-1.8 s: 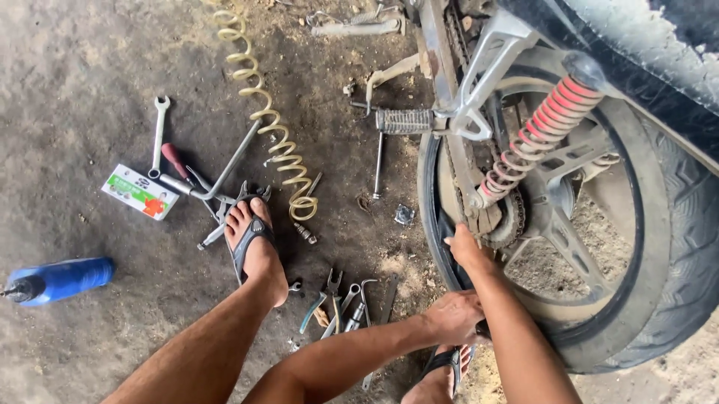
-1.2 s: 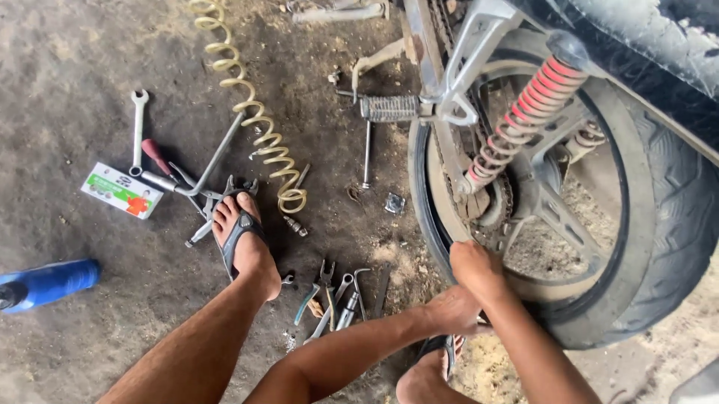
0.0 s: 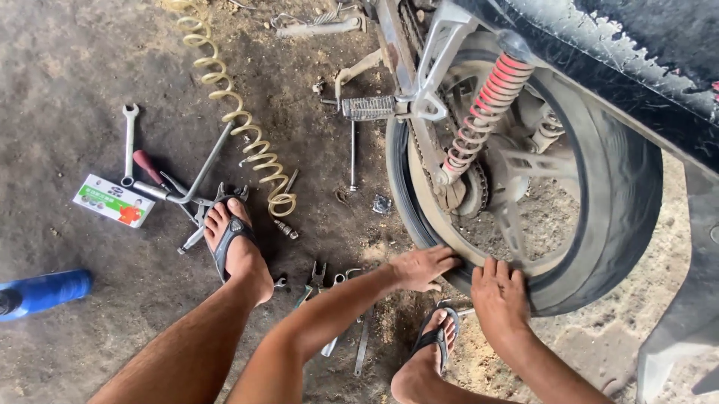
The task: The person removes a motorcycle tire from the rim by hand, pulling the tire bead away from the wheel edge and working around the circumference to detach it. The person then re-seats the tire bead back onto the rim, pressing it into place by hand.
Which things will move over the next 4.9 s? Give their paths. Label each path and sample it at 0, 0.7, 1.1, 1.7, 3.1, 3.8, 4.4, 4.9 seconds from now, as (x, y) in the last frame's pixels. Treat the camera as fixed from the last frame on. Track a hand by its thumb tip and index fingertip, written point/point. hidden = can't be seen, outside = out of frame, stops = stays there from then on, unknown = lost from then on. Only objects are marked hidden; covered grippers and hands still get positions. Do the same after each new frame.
left hand: (434, 288)/(458, 261) (447, 280)/(463, 264) (426, 256)/(452, 246) (469, 294)/(470, 277) (446, 283)/(460, 268) (450, 283)/(463, 263) (472, 310)/(484, 272) (458, 294)/(470, 273)
right hand: (486, 292)/(487, 283) (472, 291)/(471, 259) (501, 295)/(510, 289) (484, 286)/(483, 287) (498, 295)/(516, 301) (496, 310)/(500, 304) (488, 300)/(496, 302) (492, 294)/(502, 302)

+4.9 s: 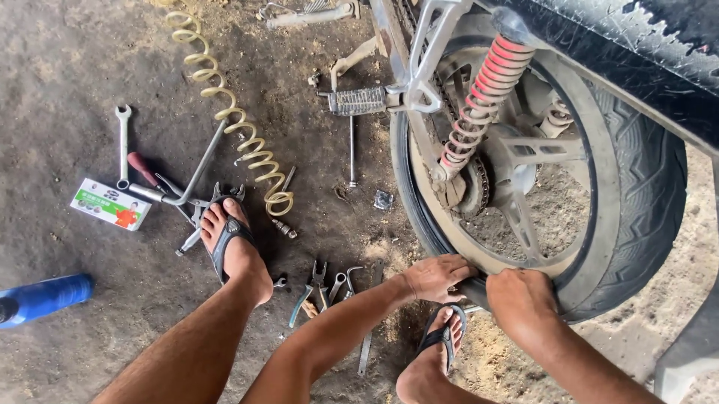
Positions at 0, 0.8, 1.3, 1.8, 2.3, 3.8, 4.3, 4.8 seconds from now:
motorcycle rear wheel with black tire: (522, 171) (523, 171) (522, 168) (521, 168) (525, 173) (525, 179) (535, 181) (542, 180)
left hand: (462, 296)/(475, 275) (461, 291)/(474, 274) (462, 290)/(469, 256) (450, 288)/(457, 254) (488, 316)/(503, 286) (536, 301)/(542, 266) (611, 277)/(588, 247) (546, 318)/(560, 252)
right hand: (497, 299)/(508, 308) (513, 312)/(530, 315) (456, 303)/(475, 286) (470, 310)/(489, 299) (554, 306)/(588, 303) (546, 294)/(624, 282) (558, 292)/(632, 277) (578, 292)/(662, 255)

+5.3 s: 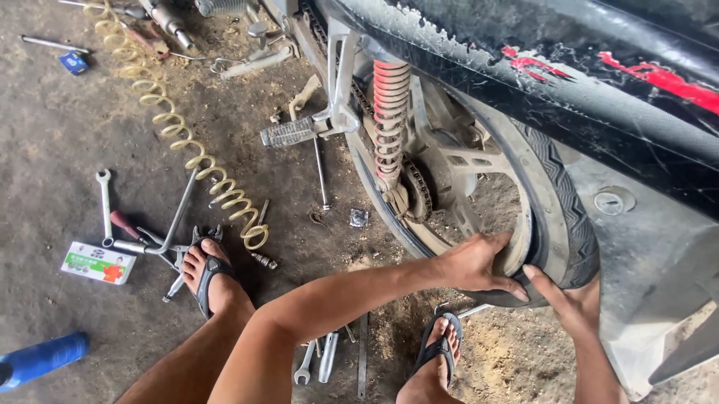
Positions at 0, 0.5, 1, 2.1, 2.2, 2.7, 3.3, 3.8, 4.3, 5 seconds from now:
motorcycle rear wheel with black tire: (472, 176) (471, 183) (466, 181) (467, 182) (467, 181) (466, 179) (470, 180) (465, 178) (466, 181) (476, 190)
left hand: (515, 298)/(504, 260) (517, 296)/(510, 254) (531, 286)/(524, 223) (516, 296)/(497, 272) (510, 297)/(495, 273) (524, 287)/(500, 266) (494, 311)/(504, 257) (514, 300)/(518, 265) (521, 296)/(504, 269) (458, 320)/(446, 319)
right hand: (523, 269)/(550, 222) (495, 285)/(561, 268) (520, 287)/(549, 238) (518, 265)/(553, 240) (520, 289)/(577, 278) (507, 293)/(538, 255) (499, 279)/(562, 254) (497, 263)/(564, 257) (513, 251)/(566, 240) (504, 256)/(558, 252)

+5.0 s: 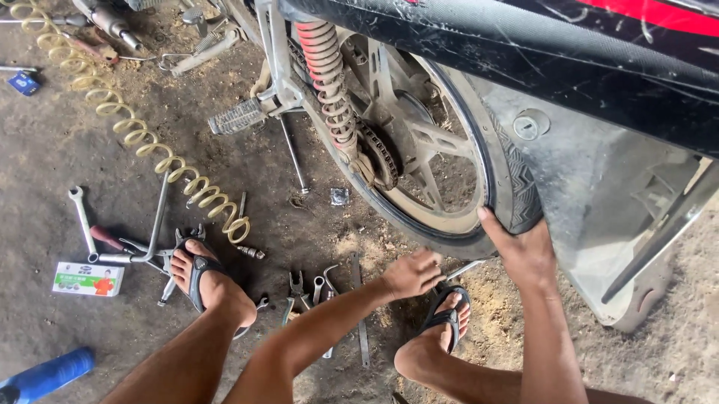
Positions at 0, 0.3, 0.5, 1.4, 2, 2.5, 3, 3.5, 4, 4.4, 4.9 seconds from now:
motorcycle rear wheel with black tire: (433, 144) (427, 141) (424, 137) (419, 132) (422, 133) (424, 133) (425, 130) (428, 132) (426, 131) (433, 134) (438, 137)
short metal tire lever: hidden hidden hidden (417, 221) (414, 215) (426, 207) (430, 208) (419, 232) (434, 257) (449, 261) (459, 258)
left hand: (442, 278)/(432, 278) (432, 292)/(427, 293) (424, 294)/(422, 292) (414, 222)/(434, 212) (429, 192)/(434, 195) (440, 214)/(422, 218) (450, 222)/(437, 230) (423, 244)/(422, 253) (441, 251)/(448, 258) (450, 249)/(453, 270) (454, 254)/(459, 275)
right hand: (465, 205)/(521, 193) (461, 203)/(529, 185) (462, 205)/(530, 187) (475, 214)/(547, 168) (477, 213)/(552, 173) (480, 212)/(560, 177) (479, 212)/(557, 174) (486, 213)/(566, 184) (487, 215)/(559, 181) (488, 226)/(560, 209) (478, 228)/(486, 232)

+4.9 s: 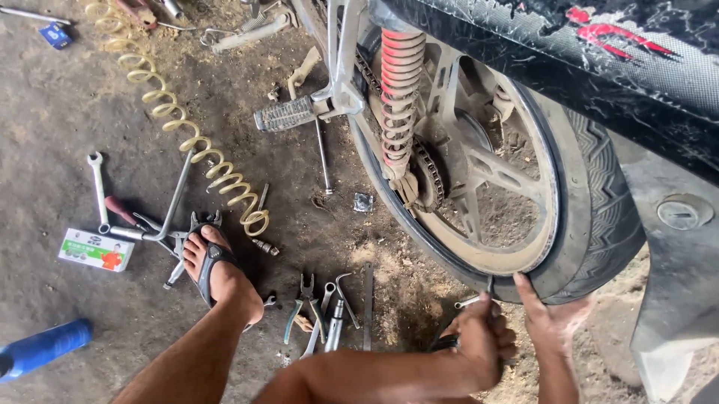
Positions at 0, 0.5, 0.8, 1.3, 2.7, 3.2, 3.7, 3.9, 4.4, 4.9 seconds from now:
short metal tire lever: (490, 299) (415, 242) (437, 259) (462, 243) (447, 254) (444, 249) (457, 234) (454, 235) (470, 236) (440, 257)
left hand: (485, 293)/(488, 317) (422, 248)/(420, 250) (441, 262)/(440, 262) (473, 259)/(468, 247) (455, 275)/(455, 277) (443, 278)/(465, 272) (456, 262)/(460, 260) (448, 254)/(465, 249) (462, 253)/(461, 260) (437, 269)/(450, 258)
right hand: (514, 269)/(529, 279) (513, 279)/(599, 281) (524, 275)/(599, 247) (535, 271)/(630, 239) (529, 274)/(617, 245) (531, 269)/(616, 244) (529, 274)/(610, 245) (529, 271)/(611, 245) (529, 273)/(613, 246) (527, 274)/(606, 249)

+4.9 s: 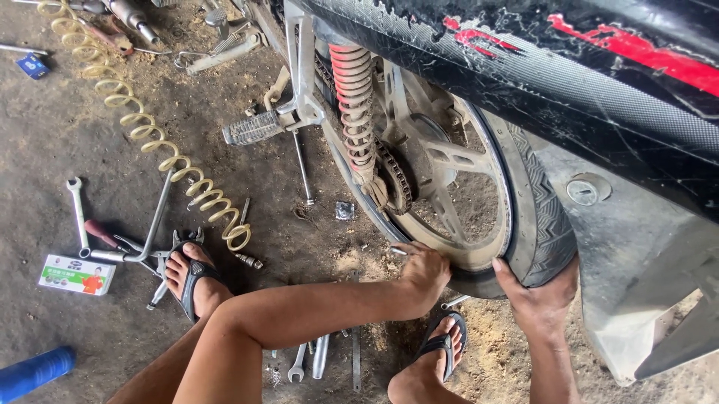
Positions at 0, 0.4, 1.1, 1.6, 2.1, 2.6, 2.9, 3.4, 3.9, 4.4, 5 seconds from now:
short metal tire lever: (418, 257) (421, 260) (451, 289) (449, 287) (408, 247) (426, 245) (431, 241) (444, 233) (445, 260) (445, 286) (451, 291)
left hand: (416, 269)/(429, 258) (418, 272)/(425, 271) (449, 288)/(456, 307) (452, 291)/(455, 293) (415, 253)/(410, 253) (414, 264)/(431, 249) (448, 258)/(444, 259) (446, 260)/(445, 253) (425, 267)/(432, 256) (444, 284)/(443, 308) (454, 293)/(451, 296)
right hand: (496, 265)/(567, 235) (497, 268)/(565, 242) (500, 268)/(587, 236) (489, 272)/(558, 250) (493, 272)/(561, 237) (500, 270)/(581, 235) (495, 270)/(573, 232) (495, 268)/(569, 230) (492, 265)/(561, 230) (502, 258)/(583, 238) (486, 269)/(523, 281)

